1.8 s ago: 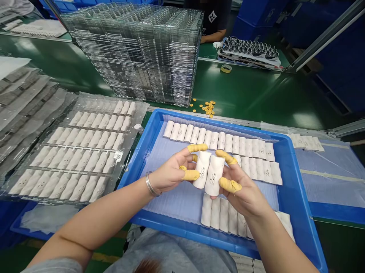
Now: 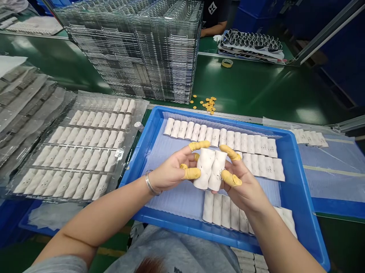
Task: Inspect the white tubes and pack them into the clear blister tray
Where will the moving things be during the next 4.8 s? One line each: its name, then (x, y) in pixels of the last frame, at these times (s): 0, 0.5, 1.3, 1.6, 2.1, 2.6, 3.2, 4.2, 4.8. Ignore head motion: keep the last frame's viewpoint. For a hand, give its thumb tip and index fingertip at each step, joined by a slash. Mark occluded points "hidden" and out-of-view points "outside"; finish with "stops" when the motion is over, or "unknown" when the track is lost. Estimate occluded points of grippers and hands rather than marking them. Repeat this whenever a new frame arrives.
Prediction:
white tube: (204, 168) (204, 169) (202, 166) (203, 165) (203, 167) (201, 164) (201, 171) (188, 166) (185, 178)
white tube: (217, 171) (216, 170) (214, 168) (215, 168) (216, 170) (213, 167) (217, 175) (203, 165) (203, 173)
left hand: (202, 173)/(209, 145) (203, 170)/(209, 145) (205, 174)/(208, 145) (203, 169)/(207, 144) (203, 170)/(208, 144) (206, 174)/(209, 145) (206, 174)/(217, 164) (216, 189)/(195, 161) (210, 187)/(195, 173)
right hand: (221, 169)/(220, 146) (221, 170)/(220, 147) (217, 171)/(220, 147) (220, 169)/(221, 146) (219, 171)/(220, 147) (215, 175)/(219, 149) (212, 177)/(214, 166) (200, 180)/(205, 164) (205, 179)/(209, 165)

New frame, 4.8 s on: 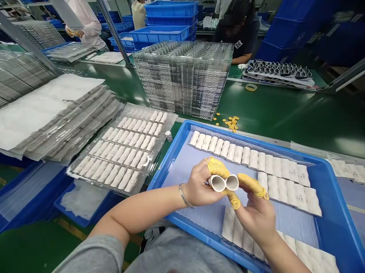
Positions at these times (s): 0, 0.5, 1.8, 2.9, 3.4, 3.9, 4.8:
white tube: (217, 183) (218, 185) (103, 108) hidden hidden hidden (157, 116)
white tube: (232, 183) (235, 185) hidden hidden hidden hidden (126, 122)
white tube: (229, 224) (229, 224) hidden hidden hidden (227, 223) (234, 191)
white tube: (238, 231) (238, 231) hidden hidden hidden hidden (234, 203)
white tube: (249, 240) (249, 240) hidden hidden hidden hidden (254, 211)
left hand: (240, 195)/(227, 180) (233, 189)/(227, 181) (107, 105)/(106, 107) (156, 110)/(153, 108) (154, 109)/(151, 107) (166, 107)/(168, 102) (256, 210)/(249, 195)
right hand: (231, 191)/(238, 176) (233, 203)/(234, 185) unknown

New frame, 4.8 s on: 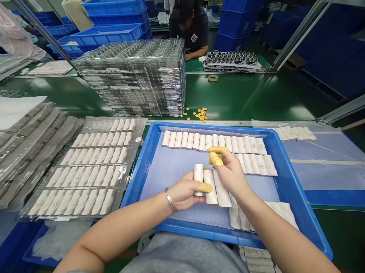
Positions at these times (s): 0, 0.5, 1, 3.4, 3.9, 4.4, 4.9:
white tube: (198, 179) (190, 168) (191, 169) (191, 191) (191, 191) (191, 194) (190, 189)
white tube: (210, 187) (201, 173) (200, 180) (205, 179) (206, 181) (207, 186) (205, 181)
white tube: (222, 190) (215, 174) (214, 181) (215, 187) (215, 190) (219, 182) (218, 190)
left hand: (216, 189)/(215, 177) (206, 174)/(203, 160) (205, 171)/(201, 164) (207, 205)/(198, 154) (208, 211)/(197, 159) (208, 216)/(197, 160) (209, 209)/(195, 156)
right hand: (210, 155)/(208, 151) (207, 168)/(211, 156) (196, 188)/(199, 168) (210, 180)/(200, 171) (209, 181)/(200, 174) (214, 172)/(209, 164) (212, 167)/(206, 169)

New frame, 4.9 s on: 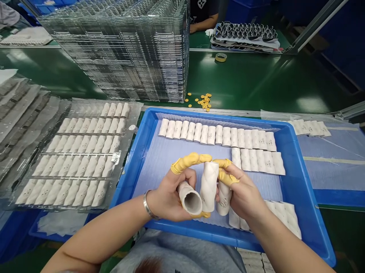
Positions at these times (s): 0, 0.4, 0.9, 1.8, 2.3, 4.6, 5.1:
white tube: (190, 199) (196, 199) (194, 198) (191, 195) (179, 173) (89, 93) (84, 100)
white tube: (209, 187) (208, 182) (213, 190) (215, 184) (219, 188) hidden hidden
white tube: (224, 197) (222, 195) (225, 205) (225, 212) (234, 197) hidden hidden
left hand: (212, 220)/(199, 158) (210, 209)/(207, 163) unknown
right hand: (218, 168)/(210, 168) (203, 191)/(206, 173) (220, 187)/(207, 178) (218, 177)/(208, 169) (208, 195)/(223, 171) unknown

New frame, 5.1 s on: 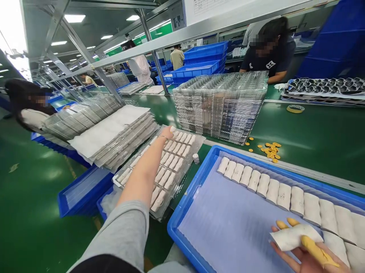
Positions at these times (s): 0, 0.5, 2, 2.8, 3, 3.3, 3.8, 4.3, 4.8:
white tube: (172, 130) (173, 127) (269, 230) (278, 243) (281, 243) (283, 251) (282, 249) (285, 252) (288, 253)
white tube: hidden (294, 237) (313, 260) (307, 260) (311, 266) (308, 267) (309, 266) outside (312, 269)
left hand: (176, 132)/(174, 130) (181, 128)/(179, 128) (281, 239)/(275, 210) outside/(285, 220) outside/(288, 218) (288, 272)/(292, 224) (287, 263)/(290, 221) (288, 259)/(294, 224) (286, 251)/(287, 214)

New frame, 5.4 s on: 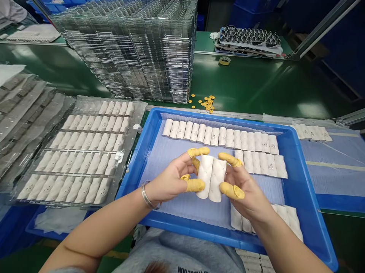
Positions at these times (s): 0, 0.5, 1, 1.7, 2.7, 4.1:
white tube: (204, 177) (204, 175) (197, 179) (204, 178) (205, 176) (207, 180)
white tube: (217, 180) (219, 178) (211, 182) (220, 181) (219, 179) (225, 183)
left hand: (208, 185)/(209, 152) (203, 180)/(208, 149) (198, 155)/(200, 165) (203, 180)/(209, 153) (203, 173)/(208, 150) (209, 185)/(217, 171)
right hand: (220, 182)/(220, 155) (227, 177)/(224, 153) (219, 182)/(216, 159) (226, 181)/(222, 157) (226, 175)/(224, 153) (213, 184)/(216, 172)

